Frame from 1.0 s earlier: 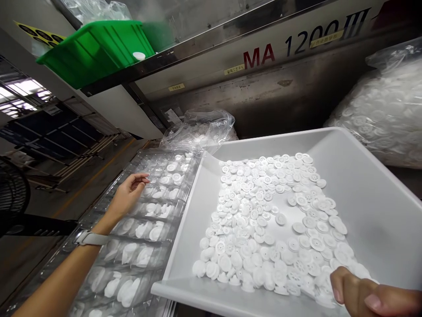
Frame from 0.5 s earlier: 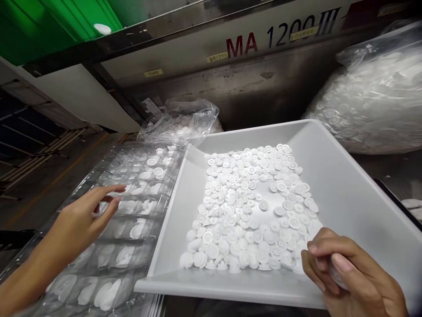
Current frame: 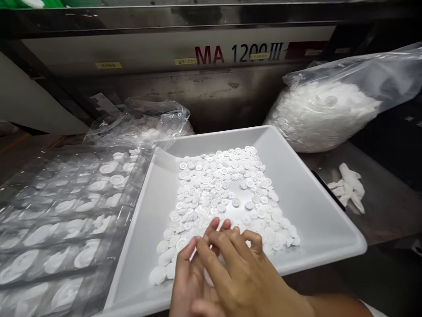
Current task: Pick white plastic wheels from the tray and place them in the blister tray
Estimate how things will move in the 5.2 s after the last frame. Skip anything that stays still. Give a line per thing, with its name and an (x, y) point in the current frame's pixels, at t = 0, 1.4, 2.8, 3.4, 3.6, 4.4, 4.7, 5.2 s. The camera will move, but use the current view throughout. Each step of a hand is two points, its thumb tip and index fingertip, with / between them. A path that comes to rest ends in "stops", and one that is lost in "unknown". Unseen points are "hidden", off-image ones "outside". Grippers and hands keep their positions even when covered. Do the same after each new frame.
small bunch of white plastic wheels: (211, 271) (217, 263) (223, 244) (225, 247) (224, 247) (229, 243) (231, 239) (228, 239)
left hand: (204, 235)/(219, 221) (224, 242)/(222, 226) (207, 225)/(223, 207) (208, 226)/(228, 209) (208, 225)/(228, 208) (208, 225)/(226, 210) (210, 227)/(224, 214) (207, 226)/(223, 211)
right hand: (199, 299)/(199, 246) (218, 239)/(225, 232) (238, 190)/(233, 202) (234, 206)/(228, 209) (233, 211)/(224, 211) (230, 193)/(227, 192) (227, 202)/(220, 204) (236, 197)/(218, 198)

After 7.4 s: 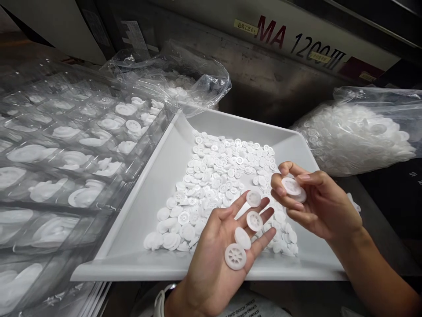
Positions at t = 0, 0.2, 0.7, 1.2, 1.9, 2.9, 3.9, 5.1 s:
small bunch of white plastic wheels: (246, 232) (243, 232) (240, 227) (245, 236) (243, 232) (245, 240) (235, 234) (238, 219)
left hand: (233, 204)/(248, 193) (230, 205)/(247, 192) (239, 197)/(248, 181) (238, 207)/(249, 195) (240, 210)/(243, 202) (239, 206)/(253, 199) (230, 203)/(237, 196) (233, 201)/(248, 190)
right hand: (291, 177)/(286, 180) (284, 189)/(278, 196) (265, 235)/(257, 212) (252, 228)/(252, 208) (263, 215)/(255, 194) (259, 228)/(253, 208) (282, 236)/(276, 247) (254, 257)/(246, 258)

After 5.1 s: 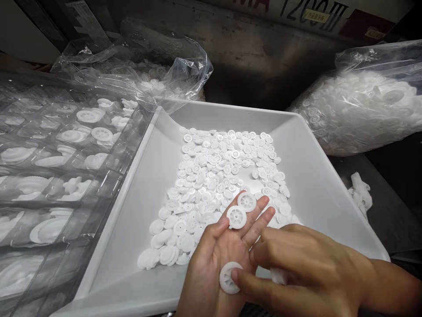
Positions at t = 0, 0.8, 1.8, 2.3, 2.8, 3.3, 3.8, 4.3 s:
small bunch of white plastic wheels: (236, 229) (242, 212) (238, 206) (239, 206) (235, 204) (235, 205) (229, 202) (229, 208)
few white plastic wheels: hidden hidden hidden hidden hidden (261, 213) (242, 244) (245, 234)
left hand: (227, 211)/(246, 190) (224, 215)/(239, 193) (220, 211)/(232, 207) (224, 214)/(233, 215) (221, 214)/(228, 215) (222, 216)/(227, 197) (217, 210)/(226, 188) (221, 207)/(226, 186)
right hand: (256, 287)/(248, 283) (282, 229)/(267, 221) (278, 208)/(268, 200) unknown

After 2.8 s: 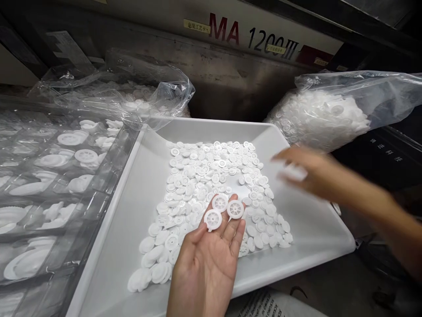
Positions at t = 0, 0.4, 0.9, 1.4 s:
few white plastic wheels: hidden (251, 218) (231, 245) (233, 237)
left hand: (211, 221)/(217, 221) (212, 223)/(216, 205) (207, 218)/(215, 197) (210, 215)/(214, 195)
right hand: (277, 189)/(267, 174) (261, 229)/(254, 226) (237, 254)/(231, 249) (238, 260)/(227, 240)

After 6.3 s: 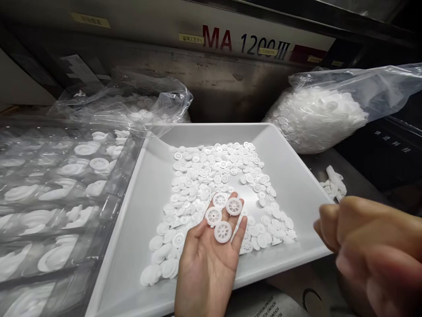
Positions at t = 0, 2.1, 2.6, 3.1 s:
small bunch of white plastic wheels: (223, 214) (247, 224) (246, 225) (250, 225)
right hand: (351, 241)/(343, 267) (281, 203)/(247, 178) stops

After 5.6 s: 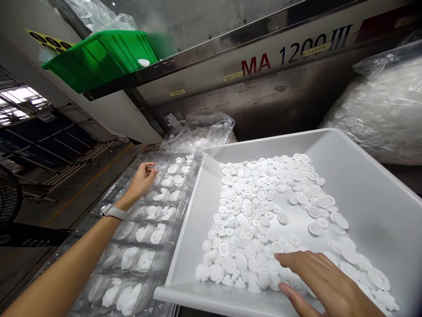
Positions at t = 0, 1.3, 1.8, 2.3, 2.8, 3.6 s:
handful of white plastic wheels: hidden hidden (268, 267) (283, 226) (253, 253) (255, 253)

